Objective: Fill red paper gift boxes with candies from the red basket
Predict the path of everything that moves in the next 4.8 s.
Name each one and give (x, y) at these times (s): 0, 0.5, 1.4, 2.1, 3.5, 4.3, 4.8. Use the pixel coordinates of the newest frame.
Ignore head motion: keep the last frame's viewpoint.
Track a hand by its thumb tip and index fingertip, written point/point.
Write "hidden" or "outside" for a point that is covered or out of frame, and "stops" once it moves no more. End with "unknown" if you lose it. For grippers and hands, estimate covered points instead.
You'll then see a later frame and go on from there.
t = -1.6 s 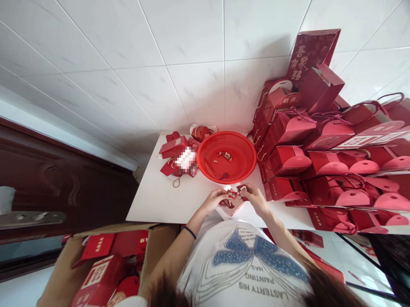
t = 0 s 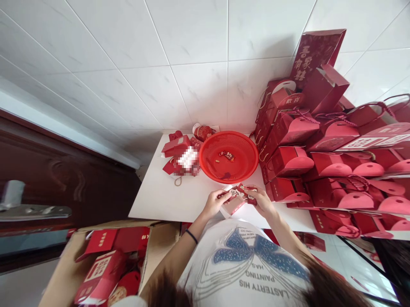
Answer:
handful of red wrapped candies: (238, 194) (238, 194) (239, 193) (246, 192) (239, 193) (234, 196) (230, 200)
left hand: (233, 193)/(233, 197) (233, 194)/(233, 197) (232, 193)/(233, 192) (227, 198)/(232, 195) (238, 198)/(239, 198) (225, 189)/(227, 191) (230, 198)/(229, 189)
right hand: (243, 190)/(245, 189) (241, 192)/(240, 189) (242, 192)/(241, 190) (244, 191)/(243, 189) (242, 182)/(238, 182) (239, 192)/(239, 192) (236, 192)/(234, 192)

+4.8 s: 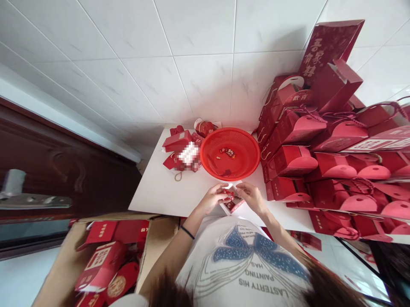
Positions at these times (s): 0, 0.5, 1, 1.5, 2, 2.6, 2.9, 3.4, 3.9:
left hand: (230, 195)/(229, 187) (230, 195)/(231, 187) (224, 196)/(230, 189) (219, 200)/(225, 192) (221, 203)/(225, 190) (220, 204)/(226, 188) (218, 203)/(225, 189) (217, 205)/(224, 194) (216, 204)/(222, 196)
right hand: (235, 190)/(234, 190) (232, 195)/(232, 194) (240, 195)/(236, 195) (244, 201)/(240, 199) (245, 203)/(243, 193) (243, 204)/(242, 194) (243, 199)/(243, 195) (241, 205)/(242, 195) (240, 205)/(242, 196)

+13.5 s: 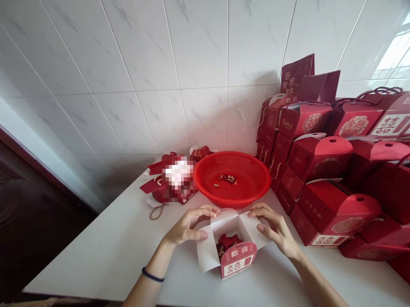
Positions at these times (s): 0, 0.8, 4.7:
left hand: (207, 239)/(216, 219) (204, 206)/(217, 209) (210, 207)/(219, 219)
right hand: (256, 224)/(249, 218) (253, 209)/(255, 222) unknown

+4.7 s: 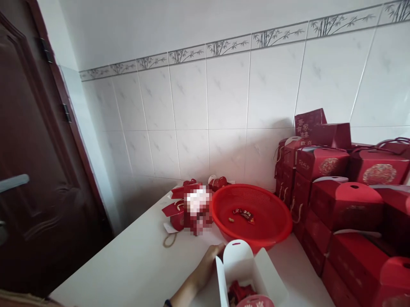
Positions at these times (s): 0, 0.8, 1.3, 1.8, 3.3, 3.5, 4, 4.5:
red paper gift box with white flaps: (247, 286) (247, 286) (247, 286) (251, 301) (256, 305) (255, 305) (255, 304) (253, 302)
handful of red wrapped candies: (240, 293) (240, 293) (240, 293) (240, 293) outside outside (253, 303) (252, 305)
left hand: (226, 242)/(234, 261) (230, 247)/(233, 263) (214, 253)/(225, 234) (218, 302)/(236, 260) outside outside (245, 287)/(247, 290) outside

